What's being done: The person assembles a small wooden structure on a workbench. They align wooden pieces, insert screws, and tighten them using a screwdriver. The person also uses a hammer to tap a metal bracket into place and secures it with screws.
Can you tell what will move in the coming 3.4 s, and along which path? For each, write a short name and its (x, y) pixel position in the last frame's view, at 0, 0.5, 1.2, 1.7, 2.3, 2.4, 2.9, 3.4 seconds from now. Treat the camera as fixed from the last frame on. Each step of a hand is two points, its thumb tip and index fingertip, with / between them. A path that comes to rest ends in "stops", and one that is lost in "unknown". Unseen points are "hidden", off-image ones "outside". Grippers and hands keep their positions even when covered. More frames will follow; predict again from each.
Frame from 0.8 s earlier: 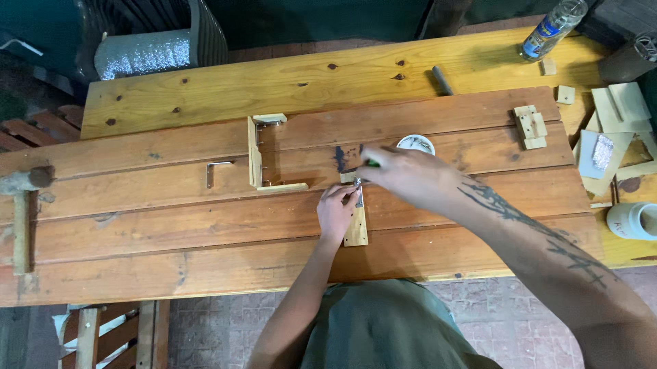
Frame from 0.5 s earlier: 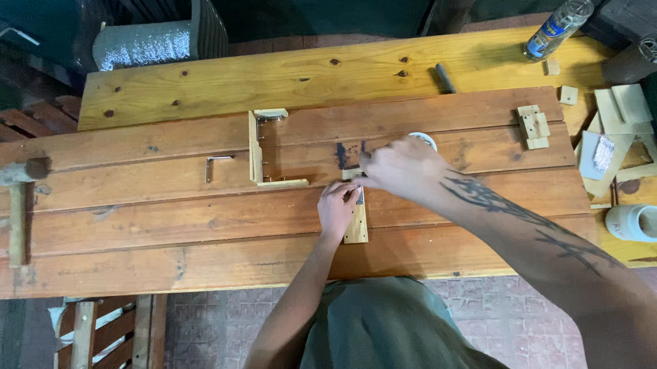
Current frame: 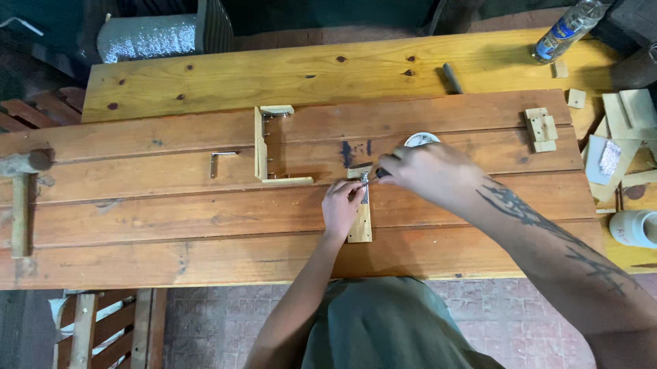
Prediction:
black-handled screwdriver: (380, 173) (373, 166) (373, 169) (373, 168) (414, 188) (421, 191) (452, 206) hidden
left hand: (362, 190)/(363, 186) (361, 189)/(362, 185) (361, 190)/(361, 185) (362, 190)/(362, 186) (362, 191)/(362, 187) (361, 190)/(361, 186) (365, 191)/(366, 186) (374, 198)/(377, 194)
right hand: (384, 179)/(394, 170) (392, 171)/(379, 169) (397, 173)/(391, 180) (392, 171)/(399, 179) (380, 167)/(369, 175) (381, 174)/(380, 181) (455, 214)/(463, 208) (392, 205)/(390, 170)

